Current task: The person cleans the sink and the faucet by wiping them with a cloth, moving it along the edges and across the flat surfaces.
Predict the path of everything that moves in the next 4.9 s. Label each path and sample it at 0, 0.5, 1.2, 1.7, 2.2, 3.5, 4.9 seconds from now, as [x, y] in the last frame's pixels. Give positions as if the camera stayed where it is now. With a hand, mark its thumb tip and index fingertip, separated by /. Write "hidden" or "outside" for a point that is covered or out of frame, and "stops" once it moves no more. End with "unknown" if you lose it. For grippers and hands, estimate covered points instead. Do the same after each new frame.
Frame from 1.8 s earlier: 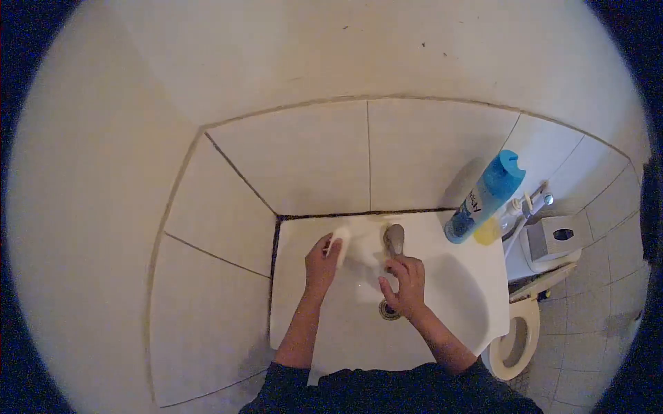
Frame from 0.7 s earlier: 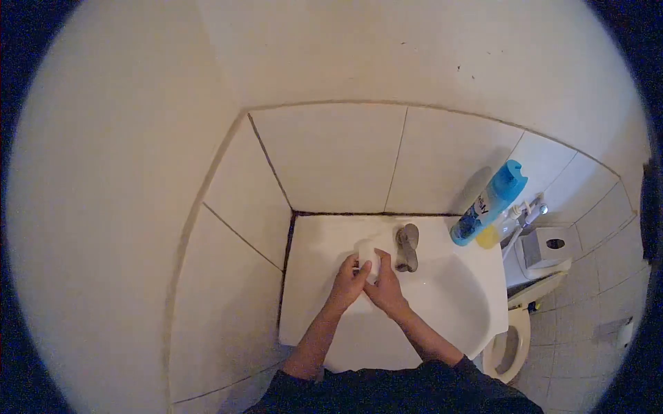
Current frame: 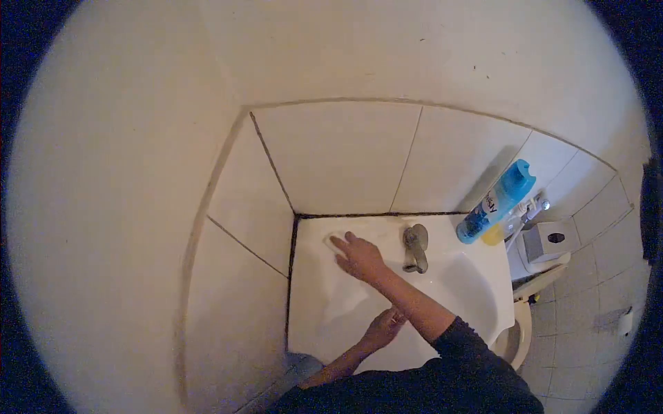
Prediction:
small white cloth: [338, 241] [317, 246] [315, 266] [363, 252] [370, 260] [387, 222] hidden
right hand: [341, 257]/[335, 236] [322, 259]/[311, 243] [326, 273]/[308, 258] [359, 264]/[357, 242] [368, 276]/[365, 256] [379, 238]/[382, 218] [372, 228]/[377, 216]

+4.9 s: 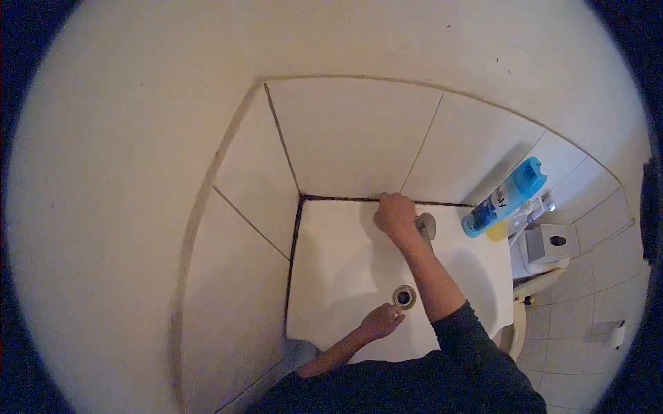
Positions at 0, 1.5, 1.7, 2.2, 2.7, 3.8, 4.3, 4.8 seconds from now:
small white cloth: hidden [394, 198] [421, 196] [400, 200] [423, 195] [412, 195] [415, 196] [398, 196]
right hand: [379, 214]/[385, 202] [390, 201]/[393, 188] [412, 205]/[417, 192] [398, 201]/[404, 190] [415, 199]/[421, 188] [404, 198]/[412, 187] [407, 198]/[413, 189] [392, 199]/[397, 189]

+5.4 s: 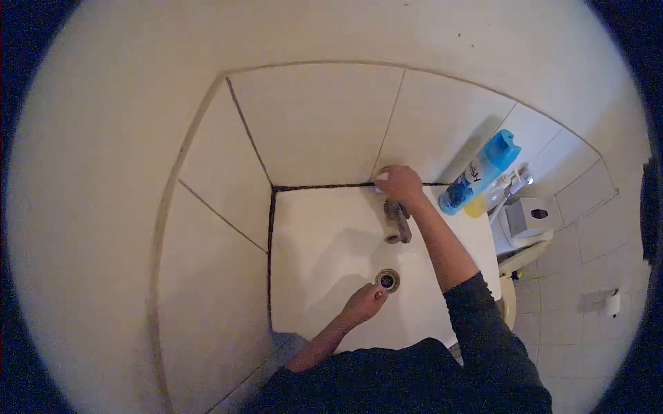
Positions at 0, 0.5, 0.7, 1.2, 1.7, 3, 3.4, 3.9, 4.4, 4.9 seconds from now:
small white cloth: [380, 184] [374, 182] [386, 177] [371, 193] [381, 187] [359, 186] [370, 180] [352, 185] [347, 186] [358, 183]
right hand: [374, 181]/[381, 172] [368, 188]/[372, 176] [375, 186]/[380, 175] [370, 204]/[370, 190] [381, 195]/[380, 183] [356, 189]/[359, 178] [364, 186]/[369, 175] [351, 185]/[359, 176] [345, 190]/[352, 179] [358, 186]/[364, 179]

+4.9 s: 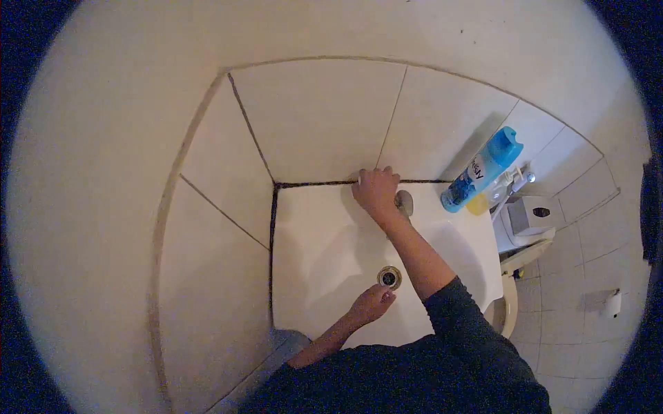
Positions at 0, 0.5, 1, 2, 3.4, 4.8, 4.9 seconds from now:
small white cloth: [360, 180] [352, 181] [342, 185] [365, 203] [373, 222] [384, 190] [386, 188]
left hand: [394, 294]/[388, 295] [394, 295]/[388, 294] [393, 294]/[389, 294] [389, 289]/[384, 289] [387, 289]/[384, 288] [386, 200]/[379, 179] [389, 196]/[380, 176]
right hand: [360, 182]/[366, 175] [350, 185]/[357, 175] [341, 194]/[348, 180] [363, 210]/[367, 193] [364, 231]/[371, 212] [392, 299]/[386, 286] [392, 299]/[386, 286]

